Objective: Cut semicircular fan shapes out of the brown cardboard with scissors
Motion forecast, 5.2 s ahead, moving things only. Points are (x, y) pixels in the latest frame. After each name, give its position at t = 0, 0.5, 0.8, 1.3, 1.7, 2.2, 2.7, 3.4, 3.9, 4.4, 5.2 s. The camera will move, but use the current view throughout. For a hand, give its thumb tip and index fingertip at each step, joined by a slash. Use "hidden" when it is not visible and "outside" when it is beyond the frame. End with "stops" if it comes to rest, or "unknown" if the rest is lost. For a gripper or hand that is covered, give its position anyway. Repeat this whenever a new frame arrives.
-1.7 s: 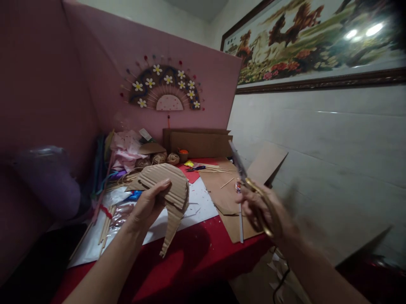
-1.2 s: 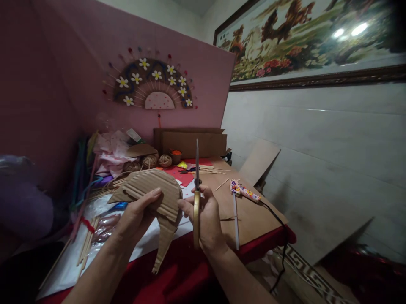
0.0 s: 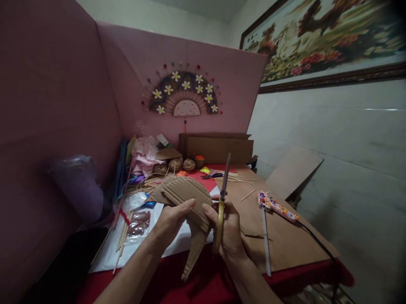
curved corrugated cardboard cutout: (194, 203) (194, 206) (193, 205) (191, 205) (191, 202) (179, 196) (178, 195) (181, 196) (181, 196) (181, 196) (180, 199)
gold-handled scissors: (222, 198) (224, 197) (220, 198) (221, 200) (219, 199) (216, 219) (215, 232) stops
left hand: (194, 200)/(199, 198) (185, 191)/(195, 192) (195, 198)/(196, 196) (189, 197)/(195, 197) (200, 203)/(201, 204) (183, 192)/(182, 188) (180, 191)/(179, 185) (187, 196)/(185, 194) (188, 197)/(186, 196) (188, 198)/(184, 198) (190, 205)/(189, 206)
right hand: (205, 206)/(212, 199) (207, 205)/(216, 199) (201, 209)/(212, 199) (203, 207)/(211, 200) (201, 208)/(210, 200) (214, 219)/(203, 223) (206, 245)/(202, 233) (207, 253)/(202, 238) (212, 256)/(202, 237) (197, 258)/(203, 242) (200, 251)/(205, 239)

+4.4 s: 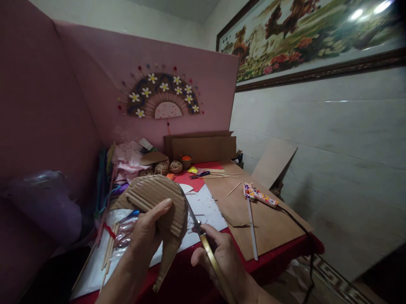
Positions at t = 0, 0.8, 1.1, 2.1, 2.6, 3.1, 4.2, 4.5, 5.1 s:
curved corrugated cardboard cutout: (166, 201) (165, 204) (168, 207) (173, 216) (176, 219) (176, 220) (173, 234) (173, 235) (174, 244)
gold-handled scissors: (200, 231) (201, 230) (204, 229) (208, 230) (213, 228) (210, 225) (211, 232) (211, 233) (209, 235)
left hand: (173, 202)/(170, 202) (176, 209)/(176, 210) (181, 213)/(180, 215) (184, 223)/(182, 224) (185, 228)/(185, 220) (186, 231)/(187, 219) (178, 248)/(184, 236) (178, 252)/(185, 238) (178, 266)/(185, 248)
right hand: (185, 260)/(193, 243) (188, 252)/(194, 239) (194, 253)/(198, 238) (203, 252)/(198, 234) (209, 250)/(204, 238) (207, 247)/(205, 237) (208, 263)/(200, 236) (208, 257)/(204, 243) (208, 264)/(206, 250)

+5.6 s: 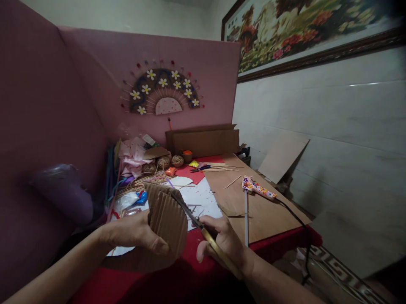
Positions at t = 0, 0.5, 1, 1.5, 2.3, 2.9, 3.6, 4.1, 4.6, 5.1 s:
curved corrugated cardboard cutout: (165, 231) (166, 235) (164, 236) (169, 239) (167, 238) (165, 238) (166, 236) (168, 239) (167, 242) (168, 234)
gold-handled scissors: (200, 226) (200, 224) (200, 226) (201, 226) (200, 222) (198, 223) (197, 220) (199, 221) (199, 223) (242, 209)
left hand: (164, 253)/(174, 238) (165, 256)/(174, 238) (159, 259)/(171, 240) (161, 269)/(176, 245) (159, 268)/(175, 248) (159, 264)/(173, 247) (158, 265)/(170, 243) (159, 270)/(171, 248) (159, 274)/(170, 253) (159, 261)/(175, 242)
right hand: (189, 254)/(206, 241) (197, 250)/(199, 237) (191, 255)/(206, 240) (199, 251)/(195, 233) (202, 252)/(199, 232) (192, 249)/(195, 234) (193, 246)/(199, 231) (193, 241)/(204, 233) (195, 250)/(200, 234) (227, 231)/(228, 214)

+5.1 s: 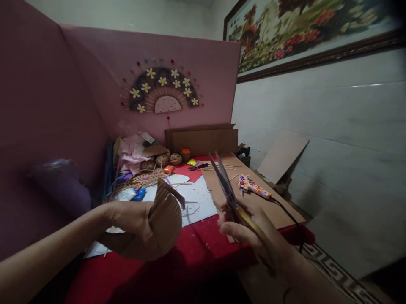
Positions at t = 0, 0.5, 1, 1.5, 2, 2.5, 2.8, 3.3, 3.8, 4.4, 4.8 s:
curved corrugated cardboard cutout: (162, 227) (188, 233) (192, 189) (183, 193) (178, 197) (178, 200) (151, 189) (127, 185) (142, 193) (139, 192) (137, 188)
gold-handled scissors: (233, 204) (214, 201) (246, 188) (234, 199) (228, 201) (232, 203) (215, 214) (198, 240) (199, 233) (193, 230) (187, 222)
left hand: (152, 252)/(169, 235) (175, 256)/(188, 250) (177, 195)/(176, 187) (193, 197)/(187, 186) (184, 196)/(180, 193) (180, 199)/(176, 202) (158, 195)/(151, 188) (138, 192)/(131, 188) (147, 203)/(142, 197) (147, 199)/(139, 193) (146, 195)/(141, 191)
right hand: (218, 225)/(221, 210) (196, 226)/(202, 204) (220, 189)/(229, 175) (208, 198)/(222, 182) (204, 205)/(212, 197) (207, 207)/(216, 200) (205, 224)/(201, 208) (203, 248)/(188, 249) (194, 256)/(201, 246) (186, 260)/(191, 240) (181, 240)/(182, 230)

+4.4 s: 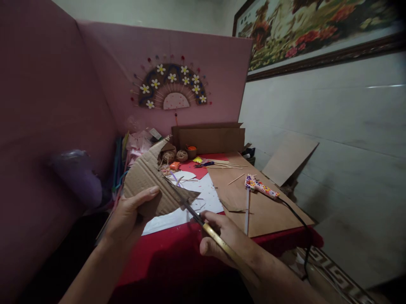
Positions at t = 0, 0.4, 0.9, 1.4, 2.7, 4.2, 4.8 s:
curved corrugated cardboard cutout: (150, 184) (148, 180) (148, 177) (149, 177) (149, 181) (155, 187) (161, 192)
gold-handled scissors: (202, 223) (197, 215) (195, 210) (195, 210) (192, 213) stops
left hand: (157, 191)/(150, 185) (156, 187)/(151, 184) (157, 184)/(151, 181) (157, 184)/(152, 180) (160, 188)/(150, 182) (161, 193)/(156, 188) (169, 199)/(162, 197)
right hand: (197, 251)/(199, 233) (192, 231)/(191, 224) (194, 226)/(189, 218) (187, 227)/(188, 216) (184, 230)/(184, 223) (178, 231)/(185, 223) (179, 226)/(187, 230)

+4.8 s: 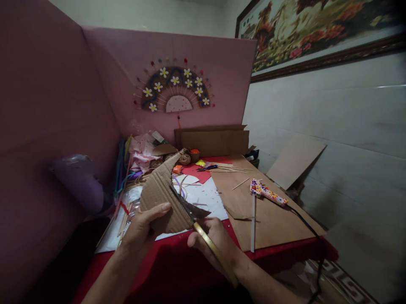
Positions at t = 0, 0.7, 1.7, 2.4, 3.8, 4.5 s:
curved corrugated cardboard cutout: (163, 199) (159, 195) (174, 210) (177, 219) (164, 220) (173, 232)
gold-handled scissors: (194, 222) (195, 223) (223, 216) (224, 221) (204, 236) (202, 244)
left hand: (171, 207)/(164, 205) (163, 204)/(160, 197) (181, 212)/(175, 200) (180, 207)/(176, 200) (162, 204)/(161, 198) (171, 211)/(170, 202)
right hand: (182, 238)/(190, 241) (191, 237)/(191, 240) (203, 224)/(211, 210) (202, 230)/(212, 217) (197, 255)/(199, 243) outside/(192, 257)

